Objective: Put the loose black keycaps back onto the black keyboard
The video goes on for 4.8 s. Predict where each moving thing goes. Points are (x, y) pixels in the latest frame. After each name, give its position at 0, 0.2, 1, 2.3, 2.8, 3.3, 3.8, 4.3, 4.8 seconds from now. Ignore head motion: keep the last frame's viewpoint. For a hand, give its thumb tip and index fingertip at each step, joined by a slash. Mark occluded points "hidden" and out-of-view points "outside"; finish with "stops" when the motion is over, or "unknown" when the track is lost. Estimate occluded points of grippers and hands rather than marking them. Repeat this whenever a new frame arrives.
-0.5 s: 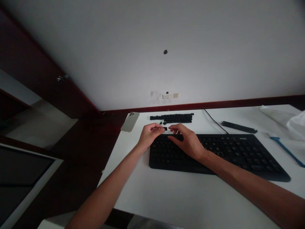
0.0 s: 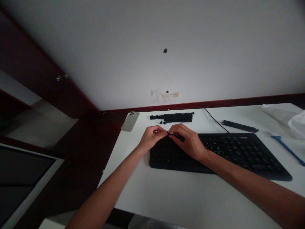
black keycap: (169, 133) (169, 134) (170, 142) (173, 143) hidden hidden hidden hidden hidden
left hand: (169, 133)/(166, 134) (169, 134)/(166, 135) (166, 137)/(168, 127) (174, 148)/(173, 130) (178, 150)/(173, 127) (178, 149)/(173, 128) (177, 150)/(173, 135) stops
right hand: (172, 136)/(169, 133) (173, 137)/(168, 135) (177, 149)/(170, 144) (175, 143)/(176, 142) (173, 150)/(168, 135) (172, 149)/(166, 136) (172, 150)/(171, 138) (173, 150)/(176, 142) (172, 150)/(177, 143)

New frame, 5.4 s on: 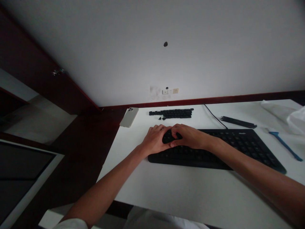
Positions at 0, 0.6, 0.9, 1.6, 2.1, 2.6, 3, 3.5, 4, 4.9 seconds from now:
black keycap: (160, 118) (160, 118) (160, 118) (160, 118) (160, 118) (159, 117) (164, 124) (168, 129) (171, 131) (172, 140)
left hand: (176, 145)/(173, 129) (176, 145)/(173, 129) (176, 145)/(173, 129) (161, 123)/(158, 115) (159, 120)/(157, 117) (159, 120)/(159, 118) (163, 126)/(166, 123) (167, 130)/(168, 128) (170, 134)/(170, 134) (167, 133)/(167, 125)
right hand: (171, 145)/(176, 139) (171, 145)/(177, 140) (171, 145)/(178, 141) (175, 134)/(180, 132) (176, 134)/(180, 132) (176, 133)/(180, 132) (174, 127)/(176, 128) (171, 131)/(170, 128) (172, 133)/(171, 132) (173, 143)/(172, 140)

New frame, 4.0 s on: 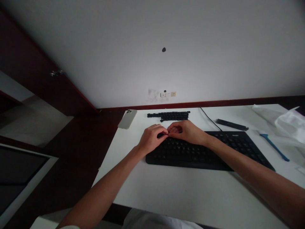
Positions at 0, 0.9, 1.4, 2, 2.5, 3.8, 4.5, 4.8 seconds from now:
black keycap: (169, 133) (169, 142) (170, 142) (170, 142) (169, 142) hidden hidden hidden
left hand: (167, 136)/(168, 136) (165, 134)/(165, 127) (166, 136)/(167, 129) (168, 141)/(169, 130) stops
right hand: (170, 135)/(168, 134) (170, 144)/(169, 142) (172, 143)/(171, 142) (171, 144)/(170, 143) (171, 144)/(170, 144) (171, 143)/(171, 143) (169, 136)/(171, 136) (169, 134)/(170, 135)

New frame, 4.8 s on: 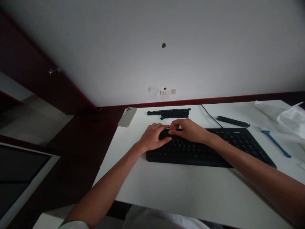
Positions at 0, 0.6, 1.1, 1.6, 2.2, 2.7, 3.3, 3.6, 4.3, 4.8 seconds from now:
left hand: (171, 138)/(170, 129) (172, 138)/(169, 130) (170, 138)/(170, 130) (170, 138)/(170, 129) (171, 139)/(170, 130) (171, 138)/(170, 125) (171, 138)/(171, 123) (171, 138)/(171, 124) (170, 137)/(169, 125) (158, 125)/(159, 121)
right hand: (169, 132)/(171, 132) (169, 138)/(167, 130) (172, 140)/(171, 135) (171, 140)/(170, 140) (169, 136)/(170, 134) (168, 138)/(167, 129) (168, 138)/(168, 131) (168, 138)/(168, 129) (193, 169)/(173, 134) (195, 170)/(171, 133)

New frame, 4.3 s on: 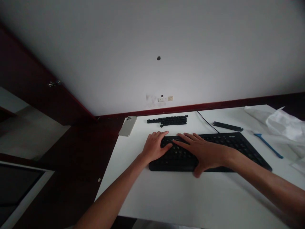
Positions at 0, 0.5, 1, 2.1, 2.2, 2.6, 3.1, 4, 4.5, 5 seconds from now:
black keycap: (162, 126) (162, 126) (162, 126) (161, 125) (161, 125) (163, 126) (164, 144) (164, 146) (165, 142) hidden
left hand: (171, 144)/(169, 132) (158, 133)/(158, 129) (160, 133)/(161, 129) (149, 126)/(151, 124) (149, 126)/(151, 124) (149, 126)/(151, 125) (150, 127)/(151, 125) (150, 127)/(152, 125) (152, 129)/(153, 125) (167, 141)/(166, 134)
right hand: (195, 175)/(173, 141) (197, 176)/(171, 140) (190, 171)/(167, 138) (163, 126)/(159, 125) (163, 126)/(159, 125) (163, 128)/(160, 127) (164, 146)/(164, 145) (164, 147)/(164, 146) (163, 143)/(163, 140) (167, 137)/(165, 130)

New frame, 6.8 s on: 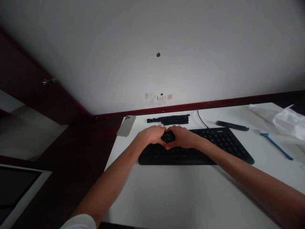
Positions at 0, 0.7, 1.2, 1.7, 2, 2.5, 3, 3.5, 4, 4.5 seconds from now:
black keycap: hidden hidden hidden hidden hidden hidden (164, 125) (162, 127) (167, 128) (170, 136)
left hand: (168, 149)/(164, 134) (167, 148)/(165, 134) (168, 147)/(164, 134) (168, 146)/(164, 133) (169, 140)/(166, 130) (163, 129)/(165, 126) (163, 128)/(164, 124) (161, 127)/(161, 126) (171, 133)/(167, 132) (172, 140)/(168, 139)
right hand: (166, 149)/(166, 133) (166, 148)/(167, 133) (169, 148)/(166, 134) (186, 143)/(180, 134) (186, 142)/(181, 134) (186, 141)/(182, 135) (186, 141)/(182, 135) (183, 137)/(177, 130) (173, 133)/(168, 129) (175, 139)/(170, 138)

